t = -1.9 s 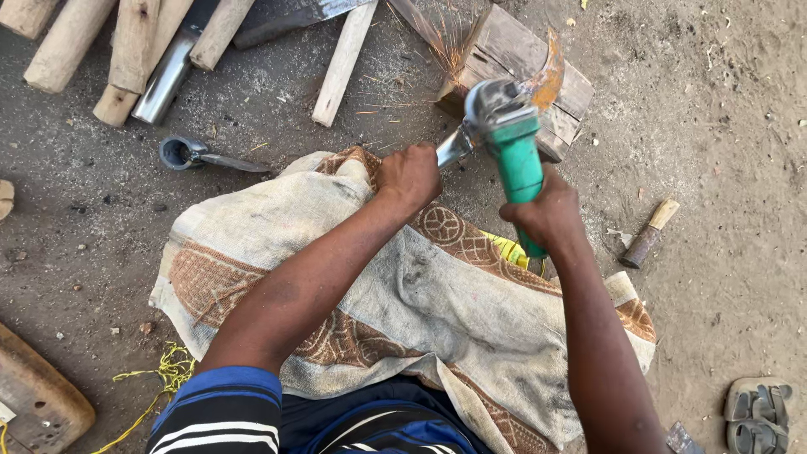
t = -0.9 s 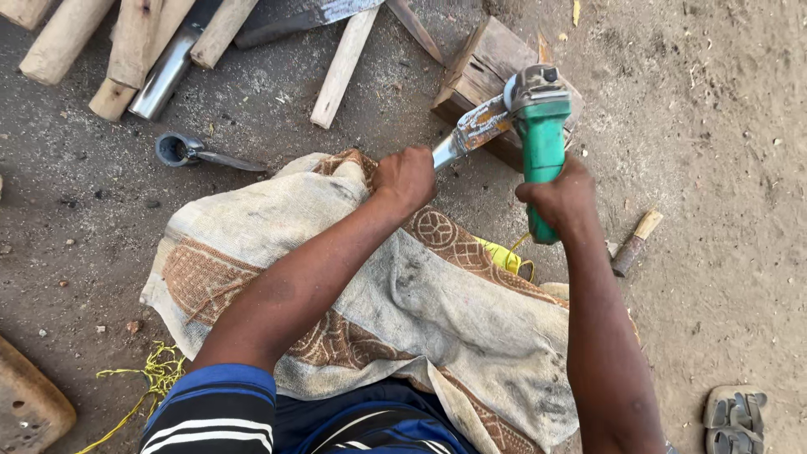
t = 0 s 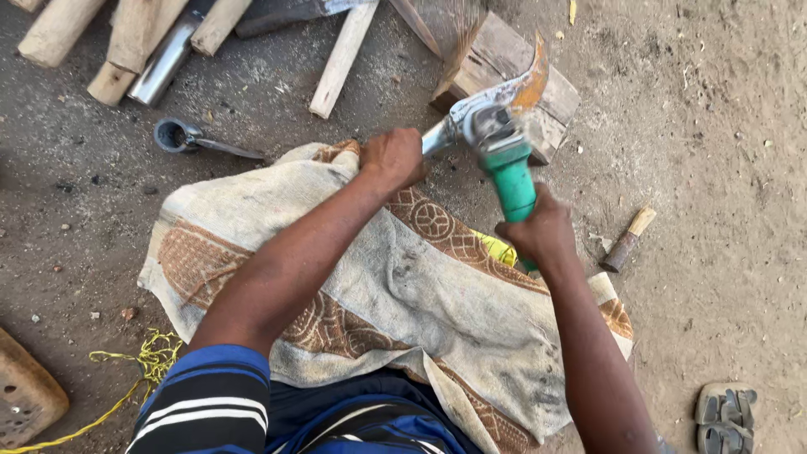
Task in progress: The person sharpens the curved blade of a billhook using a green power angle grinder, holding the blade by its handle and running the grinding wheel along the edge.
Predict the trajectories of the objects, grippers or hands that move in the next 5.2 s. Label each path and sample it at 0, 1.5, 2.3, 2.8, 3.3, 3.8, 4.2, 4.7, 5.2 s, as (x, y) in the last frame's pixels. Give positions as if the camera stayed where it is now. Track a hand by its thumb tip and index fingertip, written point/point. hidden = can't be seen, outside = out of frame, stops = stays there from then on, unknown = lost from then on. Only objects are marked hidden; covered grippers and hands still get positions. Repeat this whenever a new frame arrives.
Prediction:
green angle grinder: (509, 177) (520, 165) (499, 175) (497, 138) (547, 100) (548, 135) (533, 142) (534, 191) (512, 200)
curved billhook with metal handle: (463, 119) (459, 126) (450, 139) (462, 124) (470, 99) (466, 111) (456, 115) (469, 177) (489, 195)
left hand: (409, 165)/(401, 154) (405, 173)/(398, 160) (405, 173)/(398, 164) (404, 177)/(397, 169) (408, 166)/(401, 155) (400, 161)/(390, 152) (413, 172)/(406, 155) (401, 218)/(384, 216) (471, 233)/(453, 211)
right hand: (500, 220)/(526, 186) (498, 223)/(525, 194) (494, 215)/(518, 177) (500, 185)/(522, 155) (524, 164)/(551, 141) (516, 181)/(546, 159) (516, 190)/(546, 159) (515, 234)/(536, 208) (513, 239)/(535, 204)

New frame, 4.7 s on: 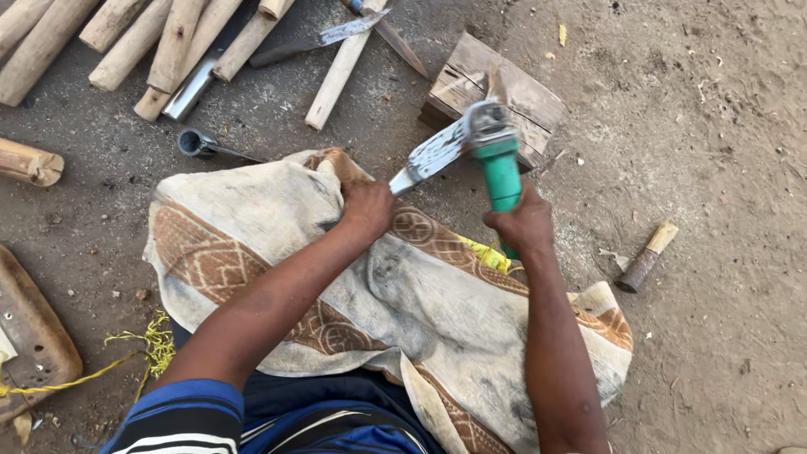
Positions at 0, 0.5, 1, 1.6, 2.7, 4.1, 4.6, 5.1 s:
green angle grinder: (499, 170) (482, 181) (483, 150) (501, 133) (503, 99) (453, 162) (456, 175) (482, 145)
curved billhook with metal handle: (432, 155) (434, 162) (442, 93) stops
left hand: (383, 202)/(367, 200) (440, 211)/(426, 192) (513, 157)/(496, 165) (522, 157)/(507, 151) (509, 139)/(496, 143) (491, 148)/(480, 151) (495, 159)/(482, 163) (515, 147)/(489, 143)
right hand: (481, 212)/(505, 188) (483, 219)/(507, 186) (478, 202)/(499, 174) (488, 177)/(504, 149) (482, 161)/(503, 148) (461, 202)/(481, 154) (470, 220)/(481, 185) (480, 199)/(495, 179)

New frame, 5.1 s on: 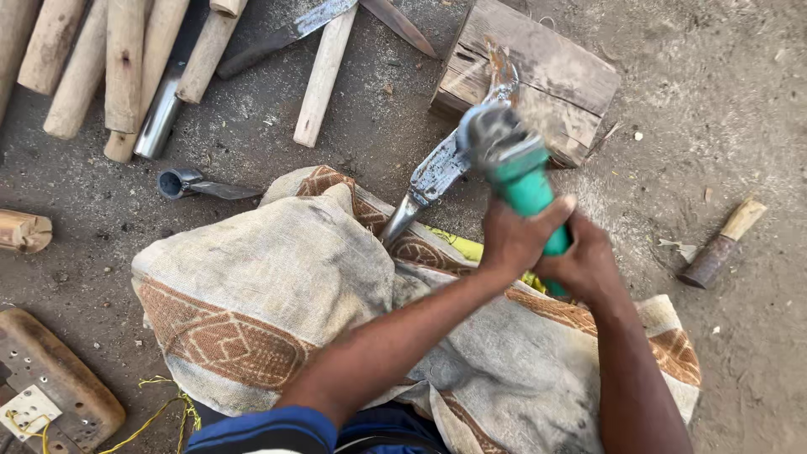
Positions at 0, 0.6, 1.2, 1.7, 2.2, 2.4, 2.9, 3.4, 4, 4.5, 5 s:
green angle grinder: (522, 184) (510, 222) (532, 183) (538, 177) (557, 192) (550, 219) (543, 205) (559, 148) (569, 157) (554, 194) (535, 214)
curved billhook with metal handle: (445, 163) (445, 163) (445, 163) (445, 163) (445, 163) (445, 163) (445, 163) (445, 163) (445, 163) (445, 163) (465, 209)
left hand: (567, 197)/(532, 180) (565, 222)/(540, 214) (578, 223)/(534, 199) (587, 214)/(547, 192) (596, 233)/(575, 218) (599, 228)/(579, 213) (591, 217)/(575, 203) (592, 197)/(567, 192) (604, 185)/(577, 182) (548, 222)/(517, 204) (397, 257)/(385, 230)
right hand: (523, 255)/(543, 219) (533, 283)/(547, 244) (532, 267)/(554, 236) (545, 260)/(559, 227) (551, 263)/(567, 229) (551, 260)/(575, 221) (537, 246)/(566, 201) (537, 233)/(573, 191) (538, 218)/(585, 180) (546, 232)/(573, 193) (545, 271)/(569, 222)

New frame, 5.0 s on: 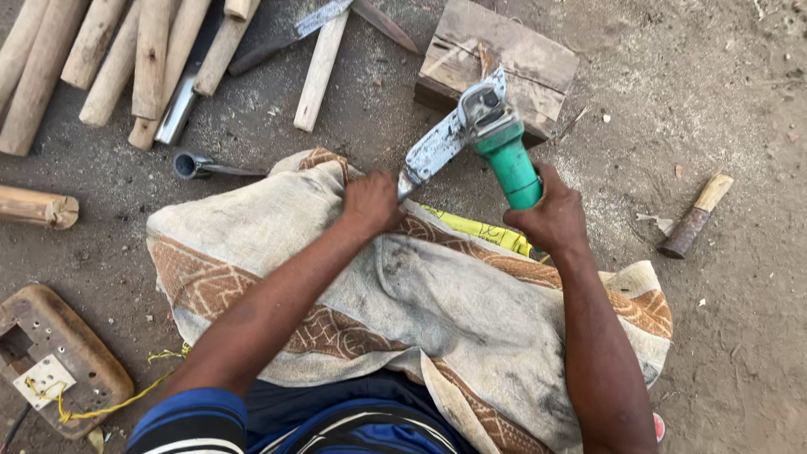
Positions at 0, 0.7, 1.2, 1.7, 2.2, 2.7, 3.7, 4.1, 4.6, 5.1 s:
green angle grinder: (508, 160) (666, 148) (558, 117) (547, 112) (532, 104) (520, 125) (513, 136) (523, 121) (522, 144) (489, 182)
curved billhook with metal handle: (436, 146) (446, 112) (346, 90) (352, 48) (355, 45) (358, 60) (353, 58) (348, 45) (344, 73) (339, 81)
left hand: (383, 210)/(372, 186) (342, 88)/(334, 85) (187, 8)/(210, 47) outside/(228, 24) (228, 6)/(238, 32) (231, 4)/(241, 31) (234, 16)/(243, 43) (232, 27)/(243, 51) (232, 25)/(239, 47) (237, 34)/(244, 53)
right hand: (519, 212)/(541, 166) (600, 194)/(618, 151) (520, 181)/(548, 136) (519, 169)/(548, 127) (511, 175)/(542, 135) (506, 174)/(536, 135) (504, 192)/(528, 152) (505, 184)/(535, 151) (501, 196)/(538, 158) (493, 222)/(520, 177)

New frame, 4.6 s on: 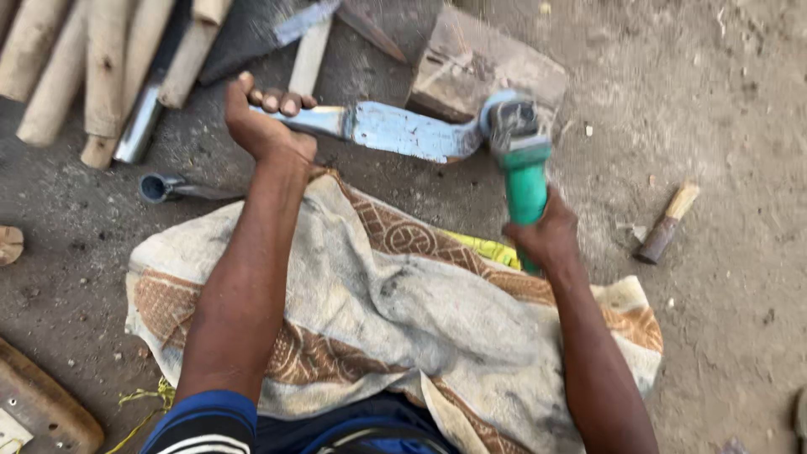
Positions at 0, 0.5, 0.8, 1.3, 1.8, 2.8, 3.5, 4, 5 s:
green angle grinder: (523, 178) (491, 212) (522, 194) (547, 201) (505, 191) (496, 228) (522, 172) (533, 150) (556, 133)
curved billhook with metal handle: (376, 126) (373, 130) (376, 120) (370, 127) (369, 106) (365, 123) (369, 92) (368, 106) (377, 100)
left hand: (241, 65)/(249, 88) (245, 73)/(252, 93) (248, 76)/(253, 94) (240, 63)/(248, 85) (248, 63)/(251, 81) (227, 67)/(238, 86) (234, 59)/(242, 74) (243, 65)/(246, 79) (238, 72)/(251, 93)
right hand: (506, 228)/(537, 191) (498, 251)/(520, 207) (504, 246)/(527, 212) (522, 234)/(543, 203) (505, 252)/(529, 211) (500, 258)/(512, 210) (500, 227)/(522, 194) (506, 209)/(530, 175) (529, 205)/(550, 180)

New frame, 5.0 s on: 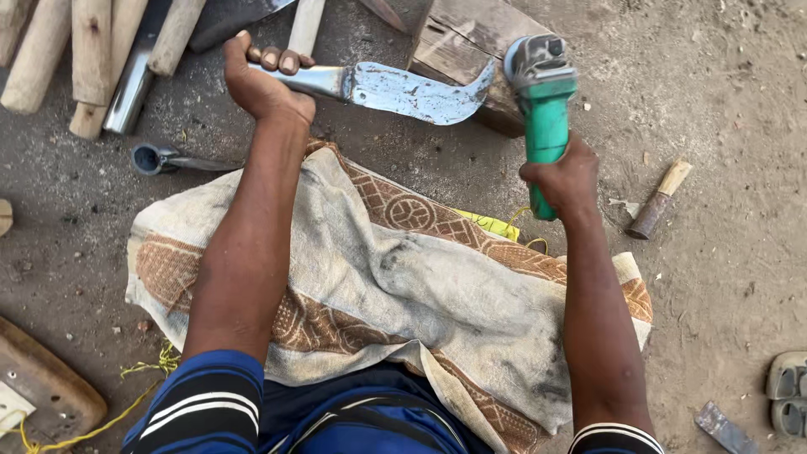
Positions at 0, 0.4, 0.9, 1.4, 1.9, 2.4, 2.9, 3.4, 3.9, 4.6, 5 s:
green angle grinder: (546, 121) (504, 147) (461, 134) (518, 130) (458, 150) (613, 169) (602, 177) (524, 162) (497, 176) (515, 141) (503, 137)
curved billhook with metal handle: (376, 87) (362, 86) (364, 79) (370, 80) (378, 94) (428, 101) (451, 180) (428, 141) (427, 125) (432, 111) (423, 104)
left hand: (240, 55)/(252, 77) (234, 45)/(246, 66) (238, 47)/(250, 67) (248, 46)/(259, 70) (242, 44)/(255, 69) (320, 90)/(343, 97) (386, 237)/(374, 215) (355, 173)/(352, 166) (356, 164)/(351, 150) stops
right hand: (522, 190)/(541, 167) (505, 199)/(524, 169) (467, 197)/(489, 158) (485, 190)/(508, 161) (467, 203)/(491, 161) (584, 205)/(596, 176) (571, 220)/(587, 196) (517, 219)/(535, 186) (501, 222)/(517, 184) (498, 202)/(522, 161) (494, 203)/(517, 165)

